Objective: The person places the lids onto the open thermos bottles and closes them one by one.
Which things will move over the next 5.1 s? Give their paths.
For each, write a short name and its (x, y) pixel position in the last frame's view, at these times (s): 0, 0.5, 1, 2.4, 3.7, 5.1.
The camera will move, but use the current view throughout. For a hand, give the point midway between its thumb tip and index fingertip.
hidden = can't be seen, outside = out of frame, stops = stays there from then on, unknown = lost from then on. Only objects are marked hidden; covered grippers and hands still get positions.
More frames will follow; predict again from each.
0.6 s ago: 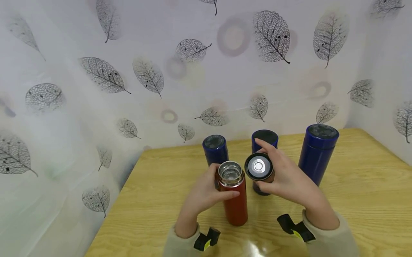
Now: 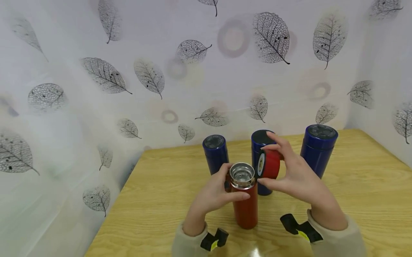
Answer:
red thermos lid: (268, 164) (250, 166) (248, 171) (246, 175) stops
right hand: (264, 158) (249, 161) (240, 168) (241, 176) (243, 171) (243, 172)

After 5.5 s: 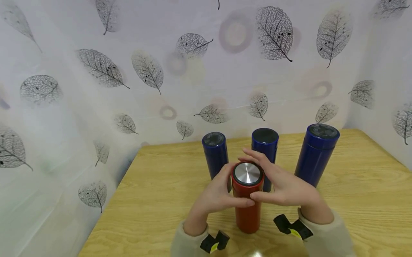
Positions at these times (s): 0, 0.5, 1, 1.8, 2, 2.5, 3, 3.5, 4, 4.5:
left hand: (249, 181) (250, 183) (250, 186) (245, 185) (247, 185) (251, 190) stops
right hand: (247, 173) (241, 175) (243, 177) (247, 175) (245, 176) (242, 181) (245, 179) (239, 179) (247, 176) (244, 175)

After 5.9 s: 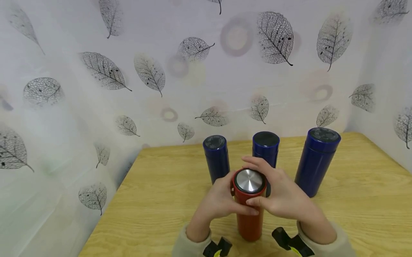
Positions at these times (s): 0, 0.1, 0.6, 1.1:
red thermos bottle: (250, 214) (248, 214) (218, 200) (188, 183)
red thermos lid: (249, 184) (247, 183) (212, 173) (179, 158)
left hand: (255, 192) (253, 191) (219, 180) (183, 164)

